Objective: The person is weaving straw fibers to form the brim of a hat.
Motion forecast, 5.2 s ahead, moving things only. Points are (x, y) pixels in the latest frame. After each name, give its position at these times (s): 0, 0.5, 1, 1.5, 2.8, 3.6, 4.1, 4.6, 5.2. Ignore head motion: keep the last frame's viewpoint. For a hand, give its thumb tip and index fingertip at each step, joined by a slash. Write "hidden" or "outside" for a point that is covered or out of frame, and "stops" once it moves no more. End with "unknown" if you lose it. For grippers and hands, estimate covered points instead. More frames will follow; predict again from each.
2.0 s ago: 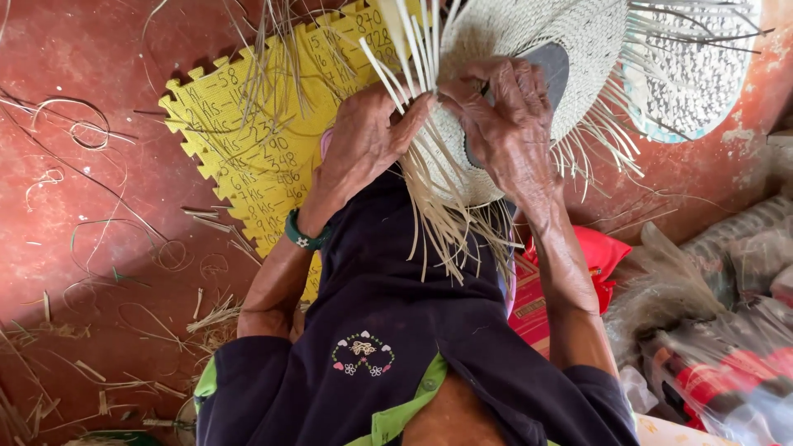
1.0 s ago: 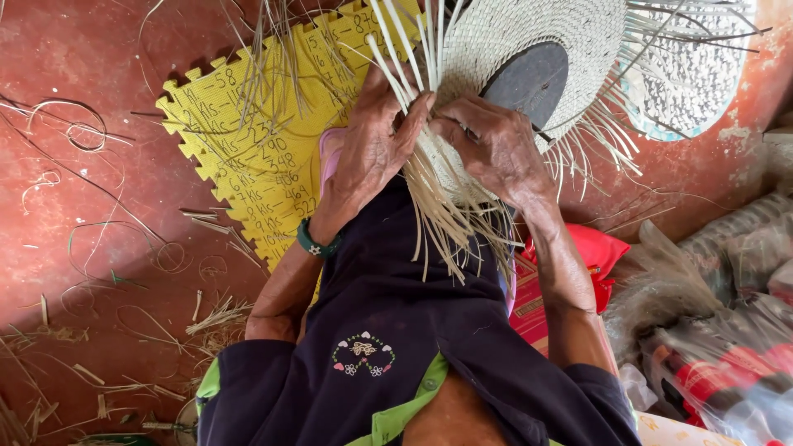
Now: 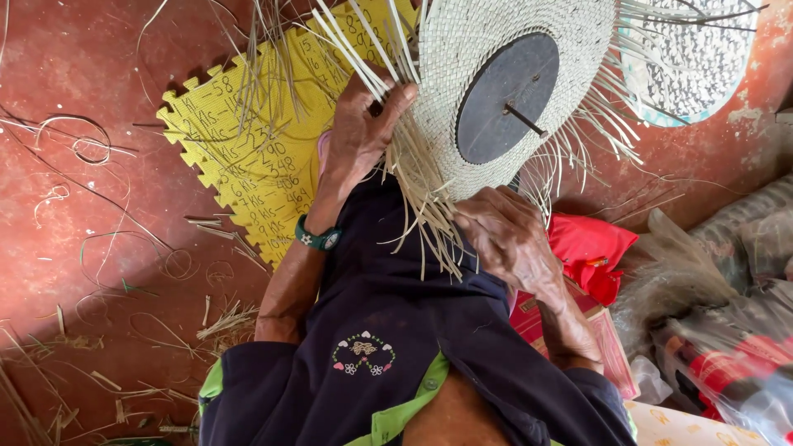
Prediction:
left hand: (412, 95)/(403, 91) (416, 108)/(409, 108) (413, 94)/(406, 93) (421, 108)/(405, 126) (407, 109)/(398, 103) (396, 112)/(369, 132) (384, 122)/(388, 131) (381, 124)/(390, 129) (374, 124)/(387, 123)
right hand: (464, 215)/(461, 218) (487, 202)/(484, 218) (499, 202)/(491, 219) (538, 174)/(544, 171) (449, 109)/(421, 100) (398, 162)/(384, 162) (433, 108)/(411, 98) (404, 113)/(402, 94) (412, 98)/(391, 105)

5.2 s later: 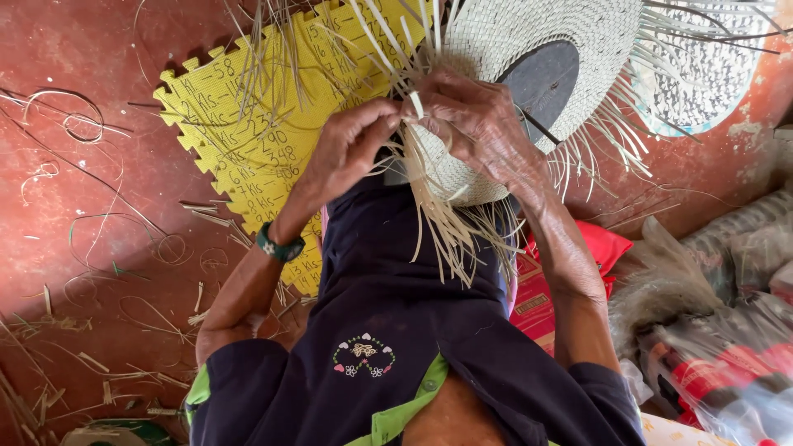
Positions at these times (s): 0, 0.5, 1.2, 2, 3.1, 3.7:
left hand: (393, 121)/(406, 121) (400, 117)/(413, 120) (408, 112)/(407, 98) (416, 109)/(416, 127) (429, 116)/(418, 120) (429, 101)/(430, 103)
right hand: (436, 98)/(414, 104) (422, 111)/(418, 115) (417, 89)/(417, 80) (430, 83)/(426, 93) (433, 83)/(424, 82) (452, 108)/(456, 104)

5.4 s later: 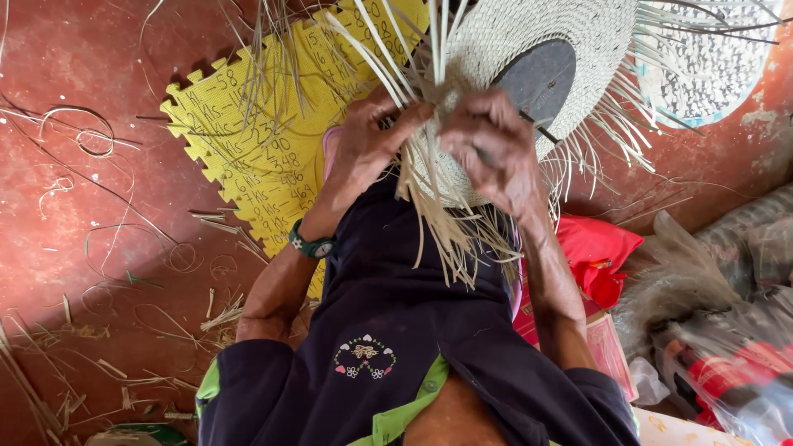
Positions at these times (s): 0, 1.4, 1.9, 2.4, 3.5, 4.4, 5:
left hand: (421, 114)/(402, 114) (369, 108)/(431, 95) (387, 99)/(418, 104) (428, 114)/(414, 121) (408, 113)/(392, 138) (409, 128)/(407, 142) (407, 120)/(401, 101)
right hand: (449, 122)/(446, 130) (421, 93)/(416, 94) (426, 98)/(426, 93) (482, 194)/(442, 98) (513, 106)/(499, 83) (414, 114)/(417, 99) (414, 108)/(410, 86)

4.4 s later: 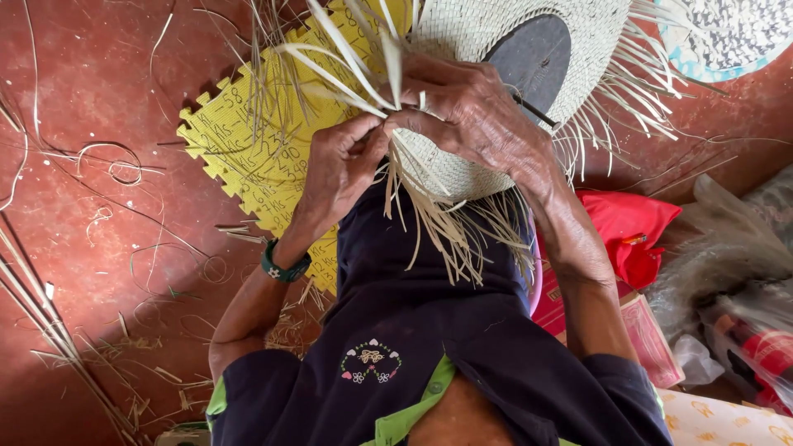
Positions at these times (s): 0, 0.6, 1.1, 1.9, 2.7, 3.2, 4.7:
left hand: (391, 132)/(393, 145) (392, 121)/(384, 103) (386, 120)/(397, 117) (386, 120)/(392, 119) (388, 130)/(391, 126) (400, 121)/(402, 118) (396, 107)/(400, 123)
right hand: (389, 119)/(393, 102) (389, 113)/(384, 91) (427, 116)/(395, 127) (402, 96)/(400, 95) (424, 120)/(403, 104) (428, 108)/(414, 103) (437, 104)/(417, 111)

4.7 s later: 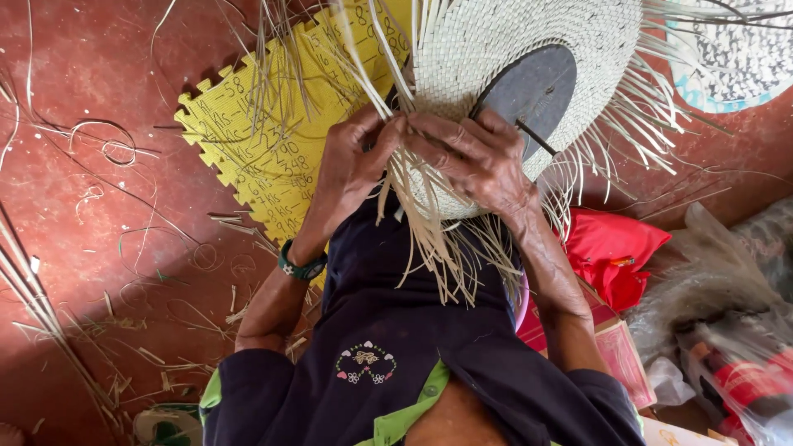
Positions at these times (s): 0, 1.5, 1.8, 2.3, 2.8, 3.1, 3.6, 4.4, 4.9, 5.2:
left hand: (393, 126)/(397, 141) (406, 128)/(409, 127) (414, 126)/(416, 101) (418, 127)/(413, 115) (417, 126)/(413, 122) (418, 125)/(416, 119) (411, 135)/(405, 143) (400, 138)/(392, 120) (412, 127)/(405, 125) (408, 119)/(398, 137)
right hand: (433, 131)/(413, 137) (444, 130)/(427, 126) (426, 102)/(424, 85) (425, 95)/(425, 93) (418, 120)/(416, 75) (426, 105)/(429, 100) (444, 112)/(437, 127) (440, 134)/(430, 129) (427, 124)/(426, 117) (406, 210)/(383, 195)

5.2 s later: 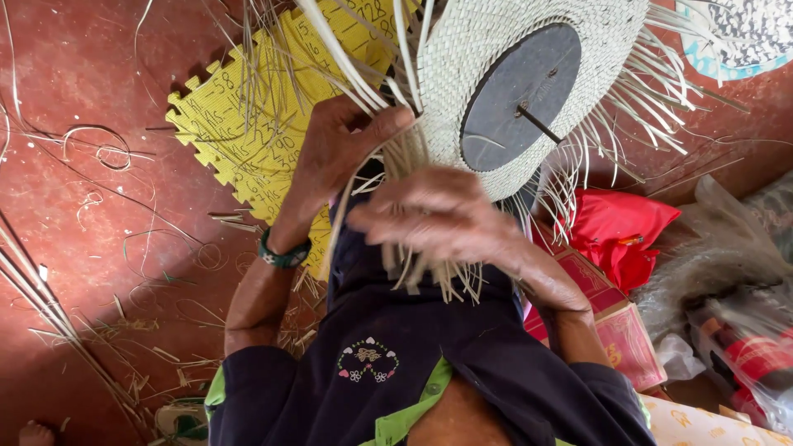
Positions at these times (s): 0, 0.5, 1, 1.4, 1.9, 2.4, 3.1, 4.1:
left hand: (401, 119)/(391, 137) (377, 132)/(383, 141) (383, 134)/(392, 140) (377, 141)/(350, 171) (386, 137)/(382, 124) (377, 134)/(385, 128) (388, 128)/(386, 135) (396, 113)/(400, 95)
right hand: (402, 219)/(377, 205) (421, 131)/(417, 112) (399, 121)/(388, 117) (381, 127)/(382, 104) (410, 105)/(390, 114) (400, 109)/(384, 111) (398, 105)/(394, 108) (417, 98)/(415, 80)

